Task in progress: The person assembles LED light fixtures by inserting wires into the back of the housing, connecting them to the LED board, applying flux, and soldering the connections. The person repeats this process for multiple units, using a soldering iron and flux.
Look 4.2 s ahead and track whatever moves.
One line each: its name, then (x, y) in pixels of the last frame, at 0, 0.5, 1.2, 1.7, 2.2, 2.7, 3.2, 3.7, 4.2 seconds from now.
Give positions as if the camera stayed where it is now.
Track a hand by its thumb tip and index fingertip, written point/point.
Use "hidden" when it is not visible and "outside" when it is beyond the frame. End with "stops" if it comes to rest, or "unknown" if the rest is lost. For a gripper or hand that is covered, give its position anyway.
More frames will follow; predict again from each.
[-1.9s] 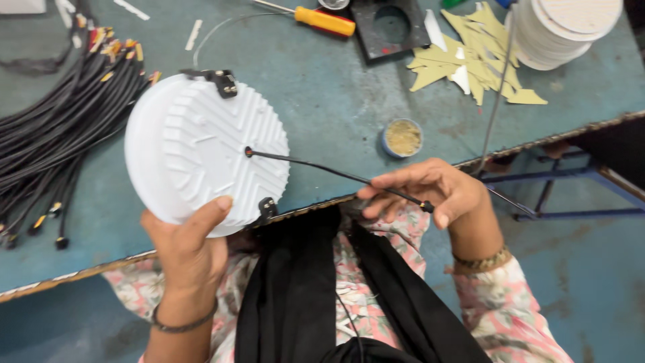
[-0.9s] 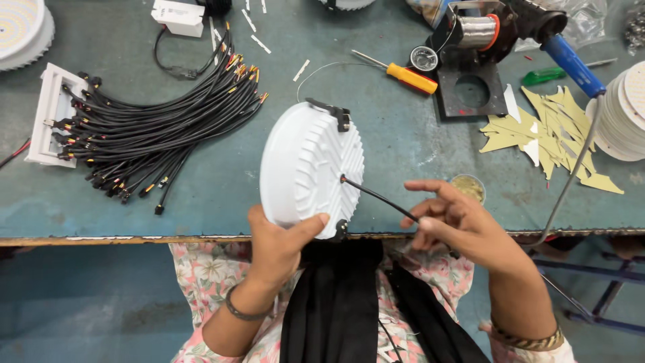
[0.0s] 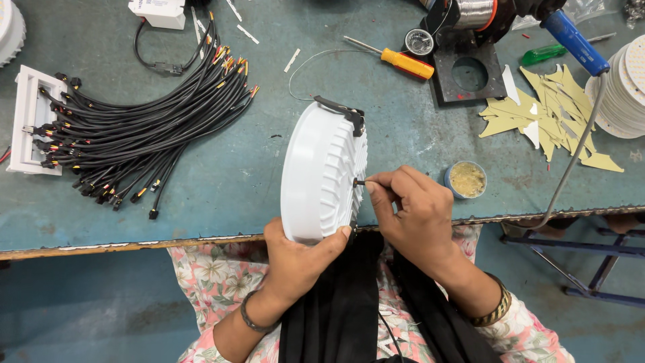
round white LED light housing: (322, 171) (324, 172) (403, 200) (390, 204) (349, 175) (343, 185) (346, 190) (342, 171) (338, 171)
left hand: (343, 230)/(339, 221) (351, 235)/(345, 223) (378, 266)/(393, 237) (370, 268)/(387, 237) (340, 230)/(352, 204) (335, 236)/(340, 213) (344, 244)/(346, 223) (355, 228)/(355, 203) (362, 232)/(358, 203)
right hand: (370, 182)/(376, 184) (373, 188)/(377, 188) (378, 227)/(373, 222) (370, 231)/(361, 221) (382, 212)/(371, 197) (351, 185)/(340, 175) (354, 195)/(343, 186) (353, 178)/(345, 169) (356, 170)/(342, 160)

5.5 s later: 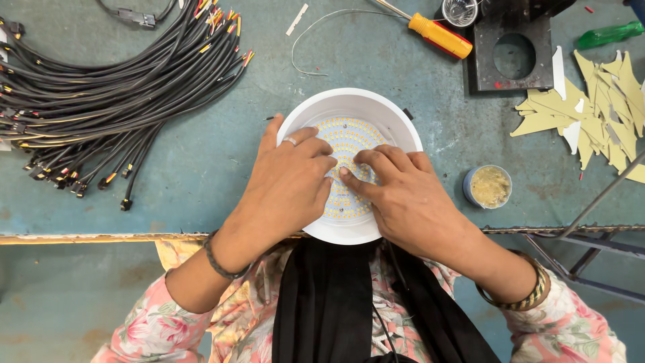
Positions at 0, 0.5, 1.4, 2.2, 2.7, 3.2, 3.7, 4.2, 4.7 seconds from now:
round white LED light housing: (349, 166) (347, 168) (349, 175) (348, 173) (375, 184) (348, 196) (351, 195) (358, 195) (359, 196)
left hand: (326, 178)/(332, 164) (331, 172)/(330, 169) (340, 187)/(335, 174) (339, 181)/(343, 178) (358, 206)/(363, 187) (336, 198)/(335, 192) (333, 202)/(331, 193) (340, 212)/(342, 201) (341, 213)/(346, 201)
right hand: (378, 202)/(343, 175) (373, 204)/(343, 177) (381, 186)/(347, 169) (383, 187)/(359, 179) (393, 149)/(372, 138) (359, 136)/(345, 114) (358, 199)/(360, 192) (363, 200)/(369, 191) (367, 203)/(371, 193)

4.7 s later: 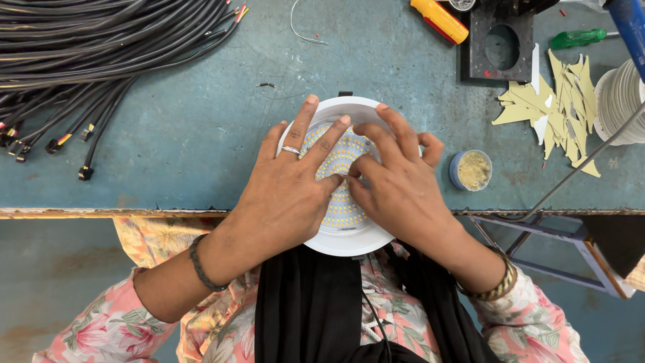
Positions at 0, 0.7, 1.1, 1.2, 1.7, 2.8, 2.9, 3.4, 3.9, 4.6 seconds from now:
small blue tub of flux: (471, 170) (471, 170) (466, 173) (482, 174) (377, 176) (356, 171) (356, 170) (410, 159) (506, 168) (482, 161)
left hand: (331, 192)/(335, 180) (319, 200)/(335, 183) (321, 202)/(335, 182) (323, 203)/(336, 182) (334, 196)/(341, 181) (335, 199)/(338, 182) (334, 199)/(339, 183) (329, 198)/(339, 182) (324, 200)/(335, 181) (330, 218)/(328, 187)
right hand: (355, 183)/(360, 173) (439, 209)/(516, 162) (444, 190)/(521, 161) (456, 186)/(545, 166) (386, 209)/(427, 133) (376, 203)/(401, 132) (376, 203)/(401, 131) (413, 192)/(490, 129) (484, 195)/(586, 181) (459, 187)/(539, 169)

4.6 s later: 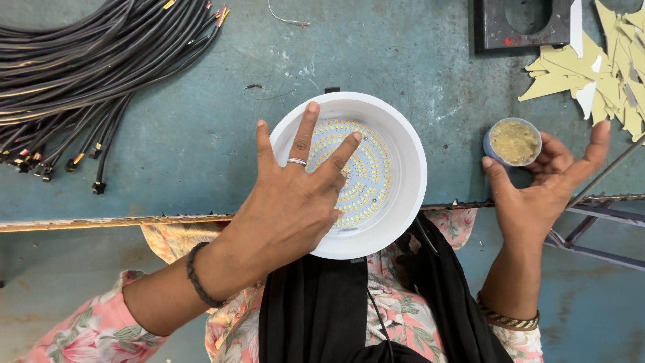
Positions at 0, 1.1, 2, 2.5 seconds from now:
blue-handled soldering iron: hidden outside (442, 56) (422, 39)
left hand: (337, 216)/(334, 184) (348, 236)/(333, 175) (360, 238)/(335, 172) (368, 237)/(337, 170)
right hand: (491, 173)/(590, 146) outside (453, 56)/(451, 42) (425, 34)/(426, 22)

